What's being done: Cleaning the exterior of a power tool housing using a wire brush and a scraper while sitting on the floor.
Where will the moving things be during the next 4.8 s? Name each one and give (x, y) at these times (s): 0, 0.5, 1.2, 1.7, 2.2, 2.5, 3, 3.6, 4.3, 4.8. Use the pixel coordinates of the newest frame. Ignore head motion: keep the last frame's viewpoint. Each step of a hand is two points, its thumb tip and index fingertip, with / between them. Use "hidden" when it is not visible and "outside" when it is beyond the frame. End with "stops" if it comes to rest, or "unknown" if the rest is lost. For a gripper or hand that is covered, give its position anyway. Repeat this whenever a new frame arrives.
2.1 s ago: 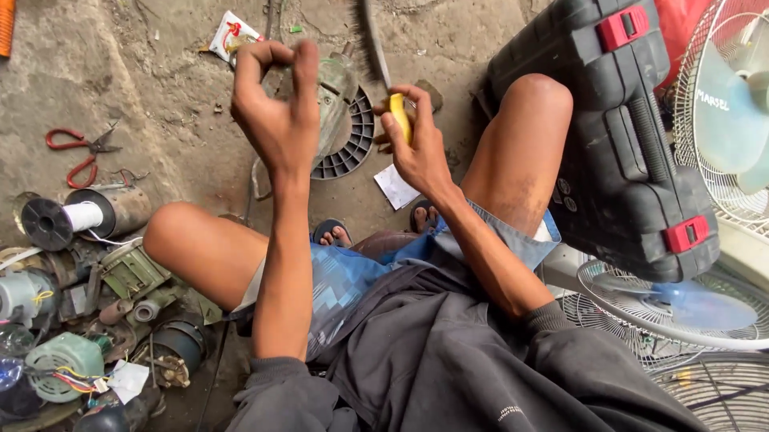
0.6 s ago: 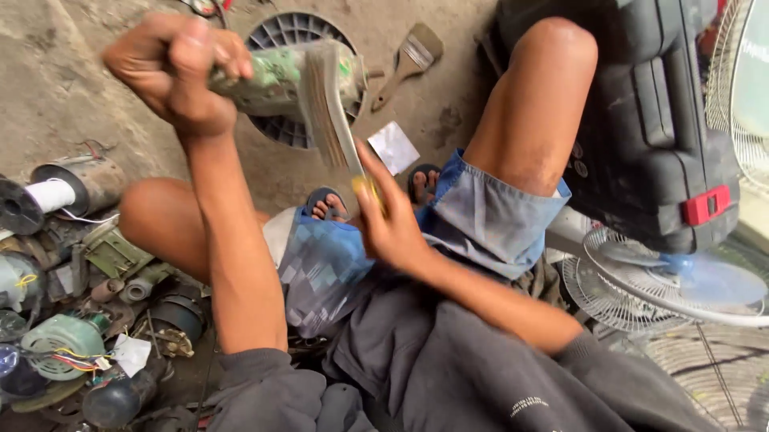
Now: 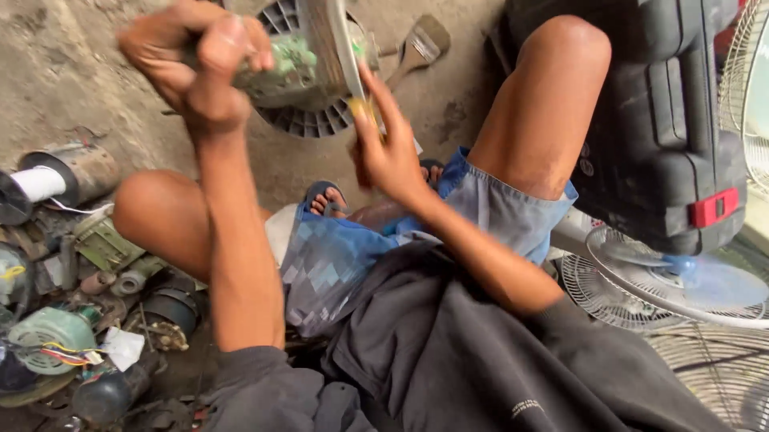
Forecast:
worn green power drill: (288, 68) (289, 81) (257, 77) (308, 127) (304, 123) (332, 123) (323, 110) (317, 120) (280, 89) (287, 103)
wire brush with yellow grip: (350, 70) (345, 41) (356, 121) (381, 117) (388, 107) (404, 115) (381, 158) (376, 127) (349, 93) (355, 147)
left hand: (226, 28)/(241, 54) (232, 43)/(242, 57) (244, 32)/(260, 61) (306, 94)/(305, 80) (325, 114)/(326, 91) (330, 99)/(332, 93) (299, 93)/(307, 85) (320, 99)/(318, 101) (259, 59)/(265, 57) (257, 76)/(265, 74)
right hand: (359, 121)/(360, 73) (356, 101)/(356, 47) (372, 154)/(370, 107) (388, 163)/(393, 116) (397, 138)/(396, 100) (407, 157)/(407, 119) (388, 202)/(391, 158) (383, 167)/(384, 124) (357, 151)/(362, 103) (358, 178)/(363, 134)

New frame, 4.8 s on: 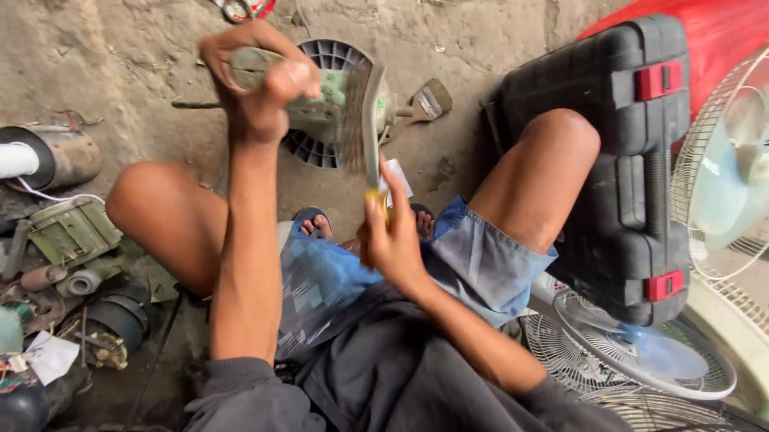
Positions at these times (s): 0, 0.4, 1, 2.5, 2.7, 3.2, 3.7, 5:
worn green power drill: (322, 102) (324, 87) (295, 81) (292, 102) (268, 85) (300, 100) (302, 81) (321, 86)
wire brush with yellow grip: (371, 156) (361, 77) (353, 102) (327, 86) (328, 122) (334, 75) (339, 59) (369, 151)
left hand: (300, 70)/(306, 71) (300, 74)/(302, 71) (223, 52)/(231, 57) (194, 98)/(197, 94) (175, 69)/(177, 69) (226, 118)/(222, 113) (230, 93)/(229, 94) (262, 74)/(265, 74)
right hand: (370, 187)/(380, 145) (359, 123)/(372, 78) (360, 157)/(367, 105) (343, 146)/(344, 94) (348, 174)/(349, 123) (338, 122)/(343, 74) (340, 112)/(352, 59) (369, 179)/(379, 136)

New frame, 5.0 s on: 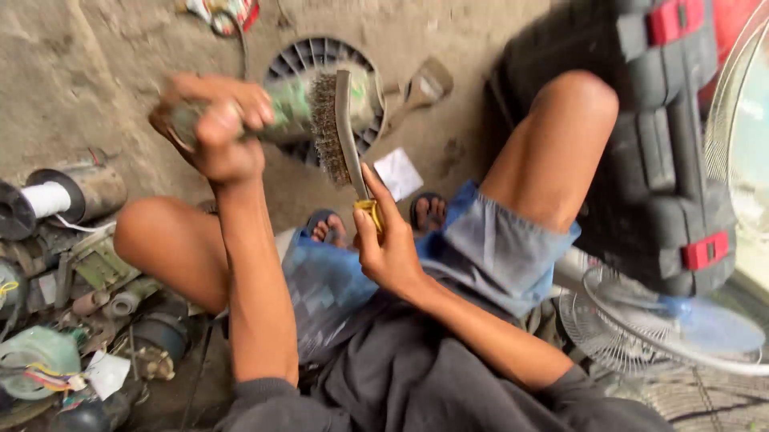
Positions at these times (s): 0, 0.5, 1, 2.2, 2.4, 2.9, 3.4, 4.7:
worn green power drill: (288, 110) (293, 112) (292, 101) (299, 100) (304, 103) (288, 112) (260, 104) (266, 97)
wire brush with yellow grip: (352, 166) (344, 90) (365, 144) (374, 140) (360, 66) (340, 62) (324, 131) (326, 119)
left hand: (225, 107)/(230, 107) (243, 92)/(247, 97) (270, 88)/(270, 97) (292, 87)/(295, 86) (292, 91)/(294, 88) (247, 89)/(254, 85) (181, 111)/(188, 106) (182, 116)/(186, 111)
right hand: (355, 194)/(360, 149) (353, 144)/(359, 98) (368, 186)/(372, 139) (379, 176)/(382, 126) (374, 121)/(376, 71) (352, 118)/(353, 68) (344, 181)/(342, 134) (351, 184)/(347, 130)

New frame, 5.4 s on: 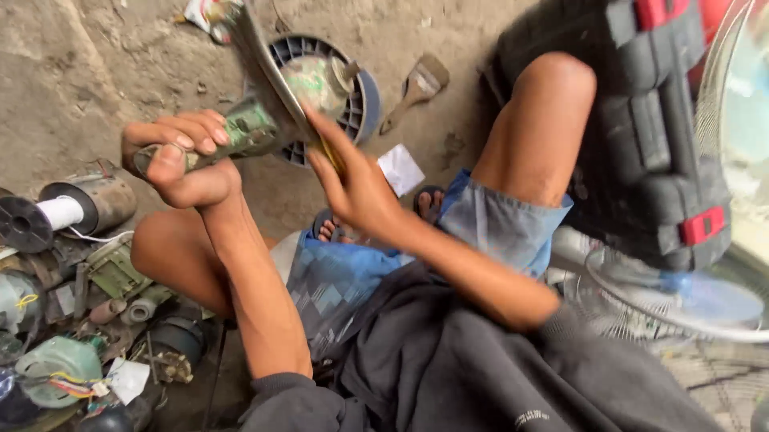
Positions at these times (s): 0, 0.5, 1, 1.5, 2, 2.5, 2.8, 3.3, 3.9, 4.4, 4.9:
worn green power drill: (255, 125) (268, 130) (272, 129) (265, 110) (260, 112) (257, 124) (289, 114) (327, 83) (320, 80) (329, 86) (331, 90)
wire brush with yellow grip: (291, 106) (333, 166) (307, 112) (293, 69) (296, 58) (397, 46) (414, 28) (428, 63) (418, 82) (397, 93) (395, 89)
left hand: (176, 151)/(182, 148) (193, 151)/(196, 148) (186, 149)/(188, 145) (185, 140)/(187, 137) (155, 135)/(162, 131) (133, 146)/(143, 114) (186, 141)/(204, 100) (342, 89)/(276, 57) (333, 109)/(279, 76) (329, 113)/(296, 84) (312, 114)/(306, 105)
right hand: (327, 169)/(319, 119) (355, 203)/(347, 156) (332, 164)/(327, 116) (318, 130)/(312, 85) (326, 106)/(314, 46) (387, 85)/(376, 61) (388, 78)/(385, 66) (406, 112)/(419, 117) (394, 139)/(411, 135) (396, 150)/(397, 147) (396, 142)/(398, 139)

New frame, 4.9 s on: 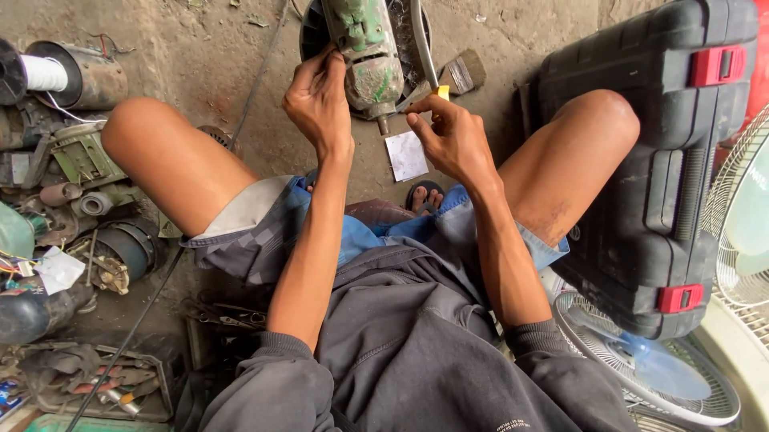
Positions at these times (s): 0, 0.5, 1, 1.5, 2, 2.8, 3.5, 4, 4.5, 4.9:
worn green power drill: (364, 42) (358, 32) (359, 30) (363, 29) (363, 25) (360, 26) (352, 28) (364, 27) (347, 8) (349, 0)
wire brush with yellow grip: (429, 66) (422, 59) (423, 61) (425, 66) (422, 58) (421, 56) (434, 48) (424, 124) (419, 103) (418, 15)
left hand: (337, 60)/(333, 48) (358, 55)/(338, 43) (353, 62)/(332, 30) (368, 59)/(340, 34) (362, 48)/(355, 49) (356, 58)/(345, 43) (361, 81)/(335, 38) (384, 40)/outside (365, 10)/outside (362, 11)/outside
right hand: (412, 120)/(414, 119) (411, 118)/(410, 114) (412, 119)/(411, 114) (413, 121)/(411, 114) (411, 121)/(409, 113) (413, 116)/(408, 107) (440, 97)/(461, 48) (438, 171)/(433, 133) (422, 151)/(431, 109) (413, 72)/(433, 26)

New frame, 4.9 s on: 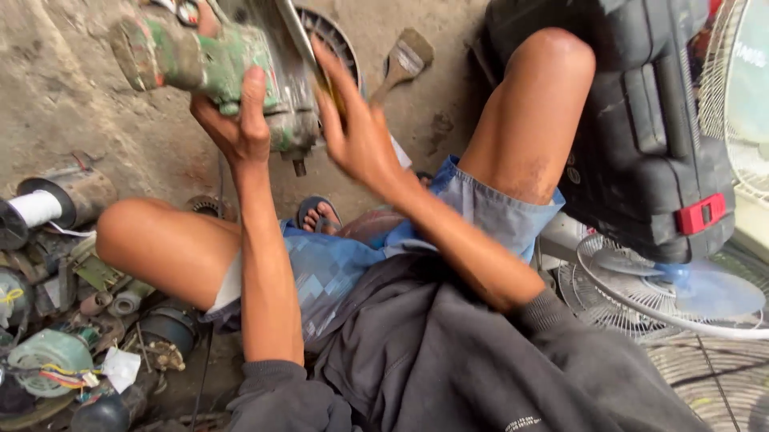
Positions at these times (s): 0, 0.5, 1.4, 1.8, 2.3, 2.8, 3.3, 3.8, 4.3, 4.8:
worn green power drill: (234, 72) (248, 70) (256, 80) (255, 77) (239, 63) (258, 72) (268, 84) (280, 80) (294, 97) (284, 68)
wire brush with yellow grip: (308, 58) (329, 25) (324, 14) (335, 99) (374, 44) (391, 64) (395, 63) (409, 59) (391, 127) (337, 32)
left hand: (250, 78)/(241, 64) (261, 86)/(225, 29) (270, 89)/(231, 68) (274, 88)/(232, 53) (313, 87)/(240, 92) (291, 103)/(240, 92) (286, 134)/(244, 98) (306, 168)/(279, 146) (277, 105)/(223, 60) outside/(261, 41)
right hand: (327, 110)/(326, 62) (338, 89)/(337, 42) (339, 59)/(332, 6) (348, 150)/(350, 107) (375, 80)/(381, 41) (388, 74)/(393, 38) (394, 73)/(394, 41) (410, 72)/(409, 41) (402, 175)/(409, 137) (359, 121)/(352, 51)

